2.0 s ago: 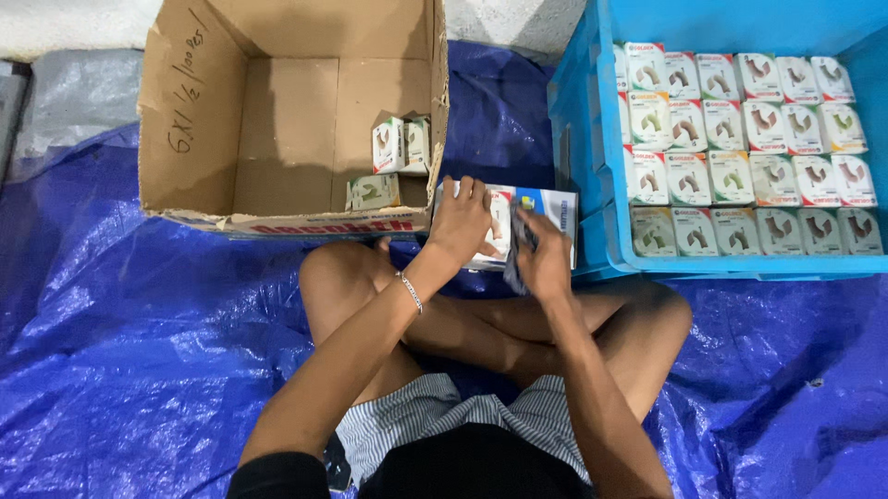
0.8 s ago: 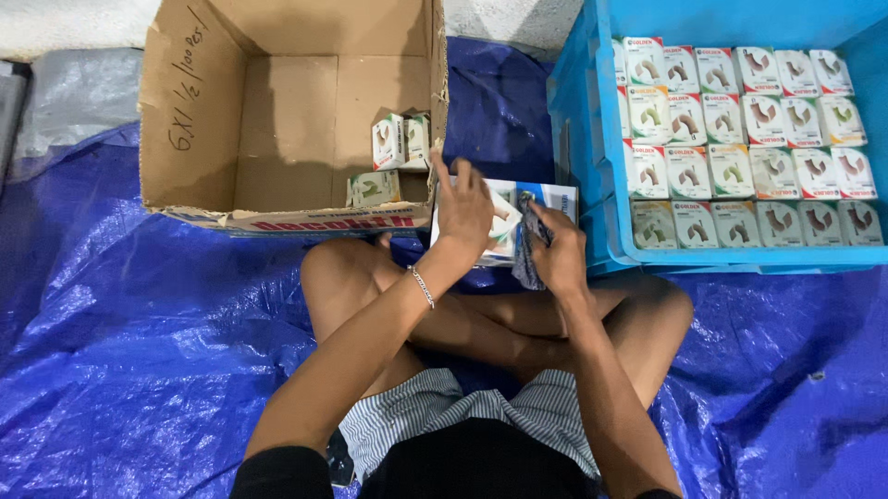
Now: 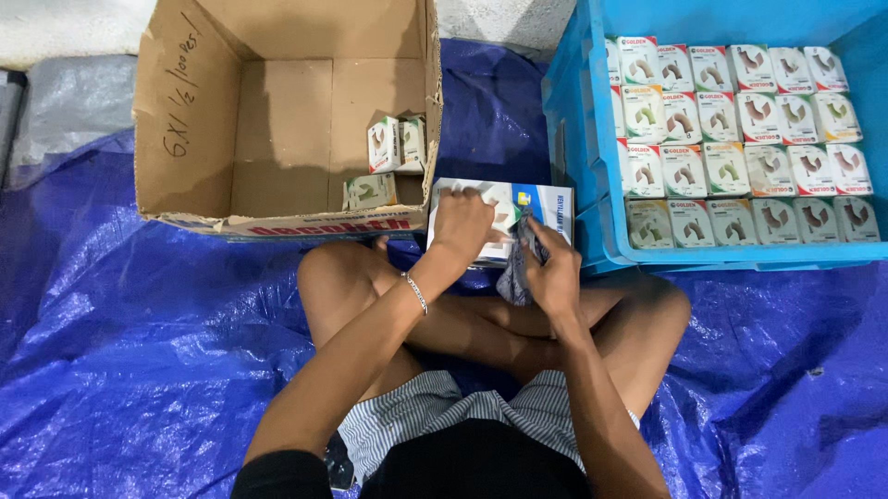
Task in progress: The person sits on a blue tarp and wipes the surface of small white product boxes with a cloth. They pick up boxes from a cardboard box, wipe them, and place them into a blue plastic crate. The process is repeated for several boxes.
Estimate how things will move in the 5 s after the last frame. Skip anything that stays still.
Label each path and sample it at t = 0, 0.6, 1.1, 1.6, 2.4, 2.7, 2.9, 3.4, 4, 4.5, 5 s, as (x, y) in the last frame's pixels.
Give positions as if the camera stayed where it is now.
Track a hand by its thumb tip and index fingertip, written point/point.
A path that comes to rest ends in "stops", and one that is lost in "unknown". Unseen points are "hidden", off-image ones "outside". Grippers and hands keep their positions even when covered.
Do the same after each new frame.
dark blue patterned cloth: (519, 265) (520, 279) (502, 198) (498, 221) stops
small white box with red and green corners: (495, 219) (489, 220) (480, 215) (517, 200) (691, 163) (685, 169) (679, 169) (660, 166) (662, 159) (647, 161) (647, 161)
left hand: (499, 237)/(475, 212) (477, 257)/(483, 201) (470, 250)/(474, 186) (496, 236)/(527, 152) (653, 201)/(675, 137) (653, 193)/(671, 152) (650, 184)/(662, 159) (640, 177)/(642, 169) (648, 164)/(646, 170) (601, 151)/(608, 146) (436, 143)/(443, 126)
right hand: (526, 244)/(525, 216) (515, 255)/(506, 230) (493, 201)/(502, 184) (523, 250)/(536, 166) (697, 202)/(701, 123) (686, 199)/(689, 136) (672, 199)/(674, 148) (666, 192)/(663, 168) (651, 187)/(655, 171) (624, 154)/(628, 154) (442, 141)/(449, 137)

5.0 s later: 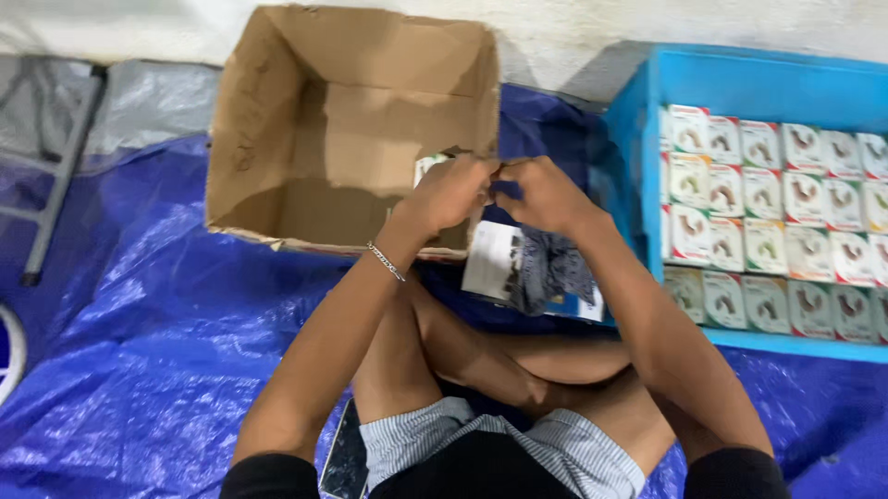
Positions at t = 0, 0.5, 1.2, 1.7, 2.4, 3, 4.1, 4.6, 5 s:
dark blue patterned cloth: (552, 269) (552, 269) (552, 269) (552, 269) (552, 269) (567, 257) (529, 247) (533, 259) (525, 286)
small white box with yellow and green corners: (411, 220) (413, 219) (408, 210) (439, 164) (517, 255) (521, 268) (512, 265) (514, 267) (523, 262)
left hand: (483, 194)/(491, 179) (396, 209)/(393, 205) (396, 189)/(392, 208) (468, 177)/(427, 159) (499, 288)/(528, 225) (497, 292)/(528, 241) (503, 280)/(511, 233) (506, 296)/(514, 235) (508, 294)/(513, 236)
right hand: (490, 197)/(498, 193) (431, 221)/(432, 210) (411, 207)/(425, 169) (459, 173)/(462, 162) (532, 297)/(557, 223) (571, 269)/(577, 252) (522, 258)/(526, 244) (538, 264)/(547, 255) (518, 297)/(518, 280)

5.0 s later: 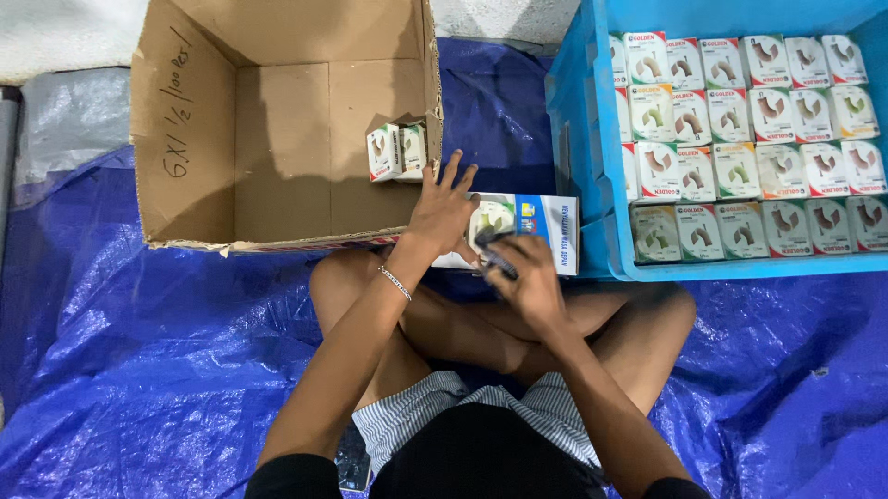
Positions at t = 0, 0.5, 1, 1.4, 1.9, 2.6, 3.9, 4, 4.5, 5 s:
dark blue patterned cloth: (495, 251) (487, 252) (483, 250) (506, 217) (507, 226) (513, 215) (531, 253) (533, 249) (519, 262) (522, 226)
left hand: (478, 262)/(475, 201) (470, 257)/(475, 201) (463, 247)/(475, 201) (474, 262)/(477, 203) (475, 261)/(478, 200) (481, 266)/(481, 202) (501, 266)/(461, 214) (502, 261)/(469, 202) (483, 240)/(484, 210) (489, 254)/(484, 211)
right hand: (488, 264)/(485, 246) (482, 266)/(483, 251) (470, 255)/(469, 242) (497, 225)/(500, 202) (512, 217)/(511, 201) (527, 206)/(527, 191) (534, 232)/(543, 229) (534, 227)/(544, 220) (523, 237)/(532, 238) (530, 200)/(536, 201)

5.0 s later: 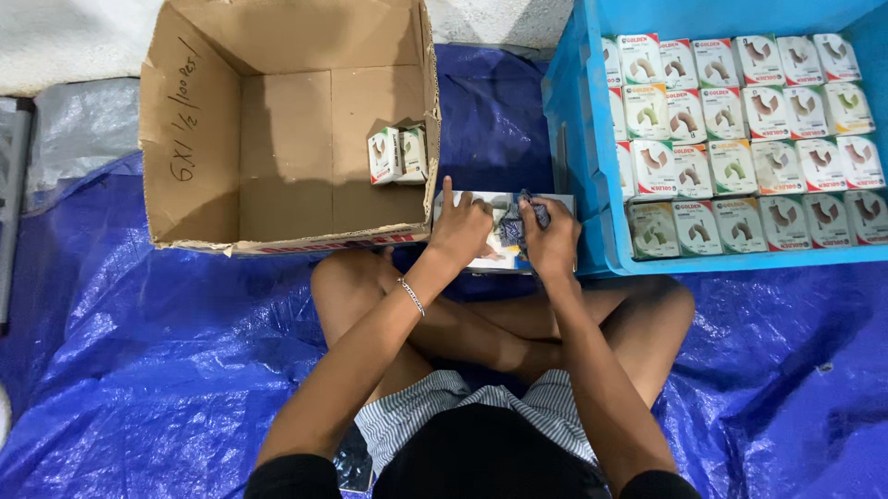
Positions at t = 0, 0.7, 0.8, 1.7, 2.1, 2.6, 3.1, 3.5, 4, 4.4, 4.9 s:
dark blue patterned cloth: (519, 223) (521, 233) (520, 231) (511, 270) (510, 249) (509, 232) (516, 287) (532, 265) (510, 267) (519, 255) (535, 289)
left hand: (488, 253)/(483, 211) (495, 251)/(472, 226) (487, 266)/(487, 213) (485, 262)/(490, 210) (487, 261)/(489, 209) (492, 266)/(491, 211) (499, 262)/(479, 222) (479, 257)/(495, 216) (485, 254)/(484, 214) stops
right hand: (527, 197)/(532, 198) (521, 212)/(529, 207) (521, 207)/(529, 203) (510, 244)/(518, 242) (511, 221)/(521, 224) (516, 199)/(519, 200) (516, 260)/(526, 261) (532, 233)/(542, 233) (513, 243)/(520, 242) (527, 216)/(526, 216) (538, 252)/(539, 248)

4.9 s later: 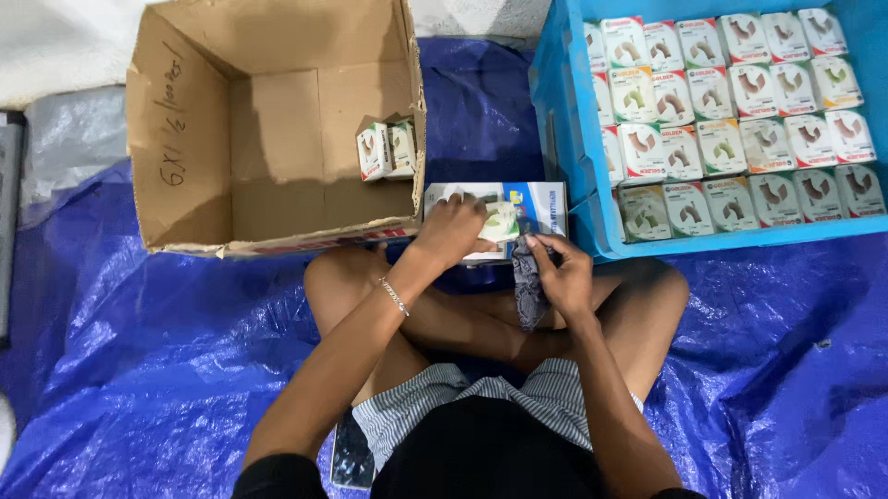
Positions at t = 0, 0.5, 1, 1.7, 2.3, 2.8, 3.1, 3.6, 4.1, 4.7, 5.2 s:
dark blue patterned cloth: (527, 277) (522, 257) (509, 214) (499, 224) (488, 223) (497, 246) (485, 234) (485, 222) (502, 228) (500, 251) (486, 253)
small white box with yellow and green corners: (495, 223) (481, 222) (486, 245) (480, 232) (482, 229) (484, 227) (488, 218) (481, 227) (482, 228) (485, 228) (487, 222)
left hand: (491, 247)/(477, 210) (473, 233)/(465, 185) (468, 273)/(475, 214) (469, 262)/(475, 201) (469, 261)/(470, 207) (471, 260)/(471, 201) (463, 235)/(461, 210) (468, 260)/(469, 206) (469, 260)/(471, 201) (465, 259)/(463, 207) (464, 250)/(461, 210)
right hand: (528, 240)/(529, 237) (529, 220)/(531, 217) (513, 190)/(522, 177) (504, 219)/(499, 199) (491, 217)/(487, 200) (497, 238)/(496, 223) (485, 237)/(477, 219) (489, 216)/(483, 198) (505, 222)/(502, 204) (498, 252)/(495, 234) (479, 254)/(475, 238)

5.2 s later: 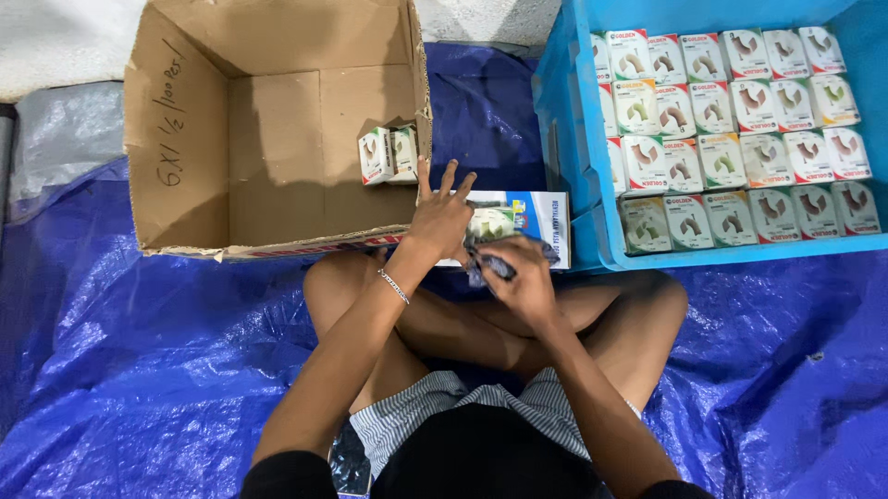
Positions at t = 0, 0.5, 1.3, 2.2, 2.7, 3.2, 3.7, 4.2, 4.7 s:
dark blue patterned cloth: (488, 262) (504, 226) (501, 244) (521, 220) (517, 274) (508, 228) (517, 279) (498, 220) (504, 263)
small white box with yellow and green corners: (490, 230) (486, 239) (489, 234) (490, 237) (490, 234) (490, 237) (490, 235) (479, 233) (553, 191)
left hand: (466, 258)/(463, 218) (474, 270)/(468, 212) (477, 270)/(465, 214) (489, 262)/(469, 217) (490, 255)/(465, 219) (482, 266)/(478, 206) (485, 270)/(473, 208) (465, 265)/(465, 196) (537, 238)/(535, 150)
right hand: (482, 263)/(478, 247) (515, 213)/(524, 207) (513, 232)/(521, 232) (525, 198)/(532, 199) (514, 253)/(525, 255) (512, 207)/(524, 206) (507, 259)/(521, 261) (505, 202)/(511, 205) (569, 243)/(576, 155)

